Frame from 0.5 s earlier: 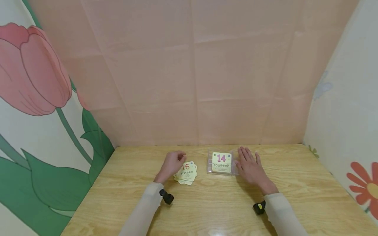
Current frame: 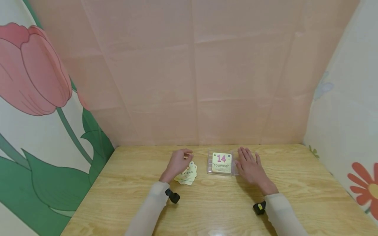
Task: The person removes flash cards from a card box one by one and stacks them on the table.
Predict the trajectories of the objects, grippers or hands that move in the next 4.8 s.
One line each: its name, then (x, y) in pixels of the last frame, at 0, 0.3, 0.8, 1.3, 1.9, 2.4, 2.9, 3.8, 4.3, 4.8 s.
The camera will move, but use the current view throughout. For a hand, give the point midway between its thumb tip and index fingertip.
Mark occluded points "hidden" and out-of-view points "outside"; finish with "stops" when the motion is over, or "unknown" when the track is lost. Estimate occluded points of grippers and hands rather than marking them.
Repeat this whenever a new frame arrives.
left hand: (200, 154) (205, 151) (214, 150) (218, 150) (223, 153) (226, 155) (227, 156) (224, 156) (224, 157) (222, 150)

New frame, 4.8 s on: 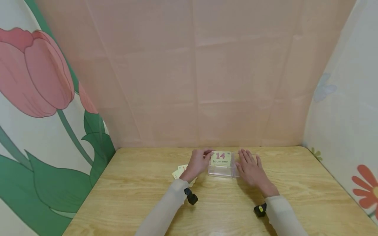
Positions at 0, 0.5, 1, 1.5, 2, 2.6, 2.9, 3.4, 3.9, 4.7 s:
yellow number 14 flash card: (221, 159) (217, 157) (207, 156) (197, 157) (191, 161) (187, 168) (187, 171) stops
left hand: (222, 152) (216, 149) (205, 149) (195, 151) (190, 155) (186, 161) (187, 164) (186, 164) (186, 165) (183, 165)

